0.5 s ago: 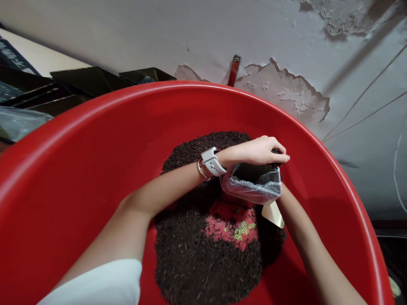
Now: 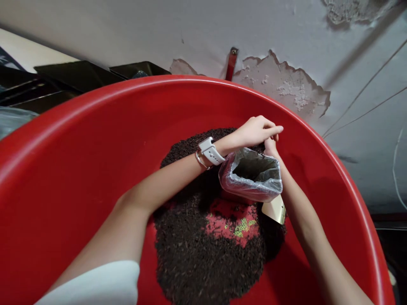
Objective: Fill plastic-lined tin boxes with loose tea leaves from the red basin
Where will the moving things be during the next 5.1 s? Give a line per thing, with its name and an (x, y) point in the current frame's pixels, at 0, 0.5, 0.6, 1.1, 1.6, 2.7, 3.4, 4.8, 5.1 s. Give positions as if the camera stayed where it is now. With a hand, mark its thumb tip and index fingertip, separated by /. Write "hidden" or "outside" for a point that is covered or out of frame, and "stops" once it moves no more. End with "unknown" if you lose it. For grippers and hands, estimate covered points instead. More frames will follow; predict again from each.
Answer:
left hand: (283, 130)/(276, 142) (268, 102)/(264, 115) (269, 113)/(262, 126) (260, 142)/(251, 153) (246, 154)/(247, 156) unknown

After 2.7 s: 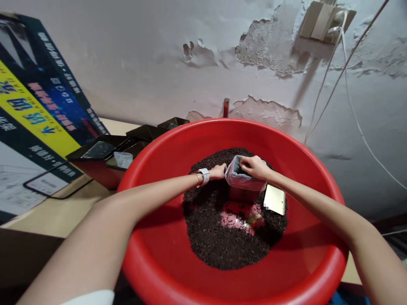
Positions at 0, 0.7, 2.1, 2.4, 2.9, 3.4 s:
right hand: (242, 165)/(242, 168) (255, 152)/(254, 156) (258, 155)/(259, 155) (254, 147)/(256, 146) (256, 172)/(258, 167) unknown

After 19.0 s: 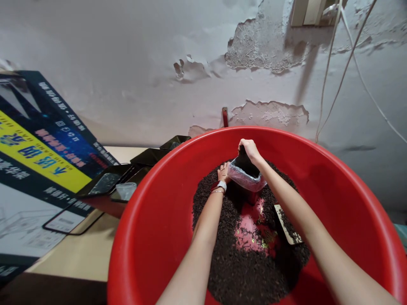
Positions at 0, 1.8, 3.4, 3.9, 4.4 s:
left hand: (232, 170)/(232, 165) (255, 154)/(253, 160) (255, 154)/(253, 159) unknown
right hand: (241, 142)/(240, 148) (256, 168)/(260, 162) (266, 151)/(261, 156) (252, 135)/(249, 141) (252, 136)/(251, 143)

